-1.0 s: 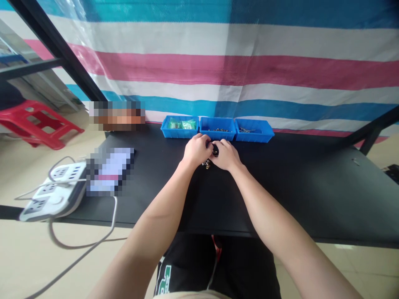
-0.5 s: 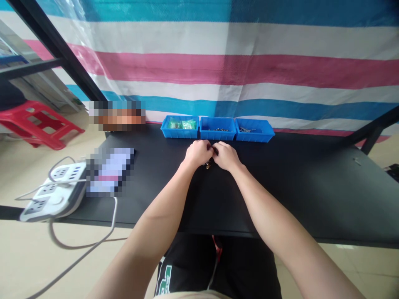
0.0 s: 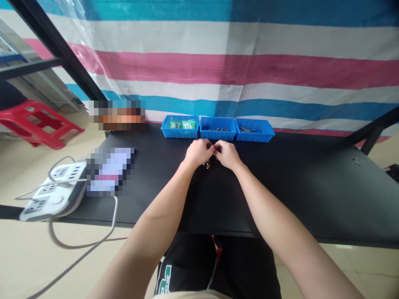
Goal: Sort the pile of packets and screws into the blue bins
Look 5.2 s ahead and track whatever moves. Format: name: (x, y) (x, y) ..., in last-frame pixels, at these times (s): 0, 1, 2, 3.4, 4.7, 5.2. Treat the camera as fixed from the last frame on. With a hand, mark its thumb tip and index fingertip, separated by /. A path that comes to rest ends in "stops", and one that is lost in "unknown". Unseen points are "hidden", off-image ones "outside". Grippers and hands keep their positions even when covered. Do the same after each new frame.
left hand: (212, 147)/(212, 149) (215, 141)/(216, 143) (213, 143)/(219, 130) (206, 148)/(206, 129) (207, 144)/(212, 135) (211, 146)/(217, 144)
right hand: (212, 150)/(213, 151) (218, 138)/(216, 147) (218, 139)/(219, 138) (216, 144)/(214, 144) (210, 148)/(212, 151) (218, 136)/(219, 142)

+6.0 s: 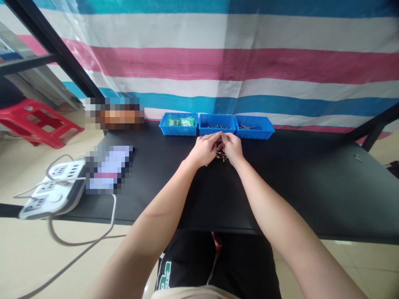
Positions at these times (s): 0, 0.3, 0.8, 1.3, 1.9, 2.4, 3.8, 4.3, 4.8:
bunch of long dark screws: (219, 143) (220, 144) (214, 141) (208, 141) (209, 142) (204, 145) (206, 149) (210, 142) (215, 143)
left hand: (214, 145)/(224, 133) (216, 147)/(226, 135) (212, 144)/(214, 126) (210, 143)/(205, 124) (209, 144)/(205, 126) (201, 136)/(202, 134) (210, 163)/(202, 150) (213, 148)/(208, 143) (215, 146)/(223, 139)
right hand: (221, 131)/(219, 138) (221, 132)/(220, 138) (222, 129)/(220, 135) (218, 131)/(217, 137) (215, 135)/(214, 139) (212, 148)/(224, 147) (210, 148)/(210, 149) (216, 140)/(216, 137) (219, 136)/(220, 129)

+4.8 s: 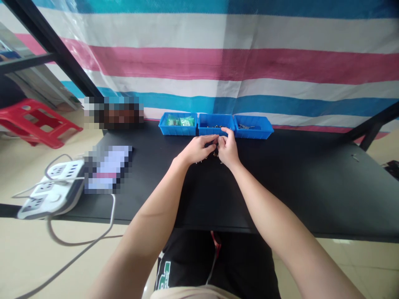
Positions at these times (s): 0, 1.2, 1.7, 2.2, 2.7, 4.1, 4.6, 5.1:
bunch of long dark screws: (214, 143) (207, 140) (208, 140) (207, 140) (208, 140) (215, 137) (216, 139) (208, 139)
left hand: (214, 146)/(222, 139) (208, 141)/(208, 120) (207, 144)/(204, 123) (207, 144)/(205, 126) (203, 135)/(205, 130) (215, 137)/(217, 134) (218, 142)/(221, 131) (207, 145)/(206, 121)
right hand: (218, 135)/(219, 129) (213, 137)/(220, 131) (209, 149)/(211, 145) (209, 150)/(208, 150) (209, 147)/(208, 150) (215, 135)/(217, 136) (219, 132)/(219, 135) (219, 131)/(219, 141)

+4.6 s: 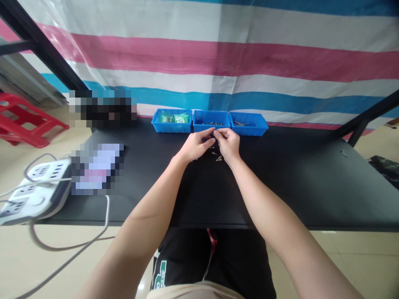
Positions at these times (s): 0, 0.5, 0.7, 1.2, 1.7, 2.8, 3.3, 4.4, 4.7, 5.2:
bunch of long dark screws: (211, 136) (203, 136) (203, 137) (204, 137) (204, 136) (207, 137) (211, 136) (204, 137) stops
left hand: (214, 140)/(216, 128) (202, 142)/(201, 118) (203, 143)/(200, 119) (205, 144)/(201, 121) (202, 138)/(202, 126) (204, 139)/(208, 137) (207, 137)/(209, 137) (203, 139)/(200, 117) (203, 141)/(200, 120) (197, 140)/(202, 124)
right hand: (214, 129)/(215, 132) (215, 129)/(214, 138) (214, 129)/(213, 139) (210, 131)/(210, 142) (214, 142)/(209, 141) (211, 140)/(208, 142) (210, 139)/(208, 135) (207, 144)/(207, 139) (209, 144)/(206, 143) (211, 147)/(207, 143)

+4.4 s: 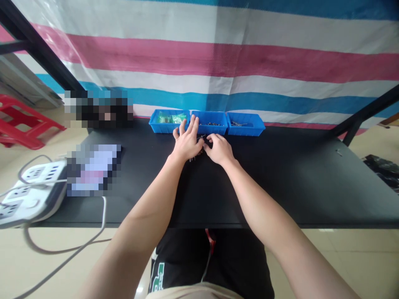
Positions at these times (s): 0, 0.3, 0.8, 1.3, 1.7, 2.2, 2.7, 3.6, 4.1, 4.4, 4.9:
left hand: (201, 140)/(198, 117) (201, 141)/(197, 120) (195, 141)/(199, 124) (192, 138)/(200, 135) (203, 140)/(208, 136) (213, 146)/(218, 135) (212, 148)/(218, 138) (210, 143)/(216, 135) (207, 141)/(201, 121) (202, 139)/(201, 126) (194, 139)/(196, 136)
right hand: (205, 144)/(205, 140) (207, 144)/(204, 143) (209, 147)/(204, 143) (202, 148)/(198, 147) (207, 142)/(203, 141) (211, 142)/(212, 138) (211, 140)/(211, 140) (210, 139)/(211, 137) (208, 145)/(205, 143) stops

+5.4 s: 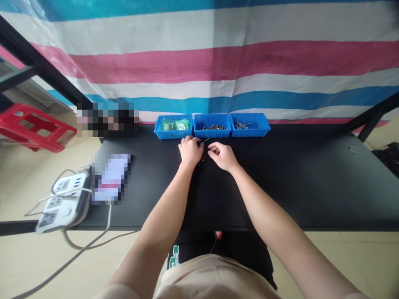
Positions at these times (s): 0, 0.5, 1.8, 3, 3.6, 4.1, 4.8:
bunch of long dark screws: (203, 141) (204, 143) (212, 140) (196, 144) (195, 146) (195, 145) (209, 141)
left hand: (202, 143)/(202, 142) (199, 145)/(202, 146) (214, 141)/(214, 136) (199, 139)/(198, 137) (193, 146)/(197, 144) (195, 144)/(197, 143) (207, 146)/(209, 139)
right hand: (209, 152)/(207, 150) (209, 150)/(208, 148) (212, 144)/(214, 151) (239, 129)/(233, 135) (225, 138)/(223, 141) (225, 139)/(224, 131) (217, 144)/(214, 139)

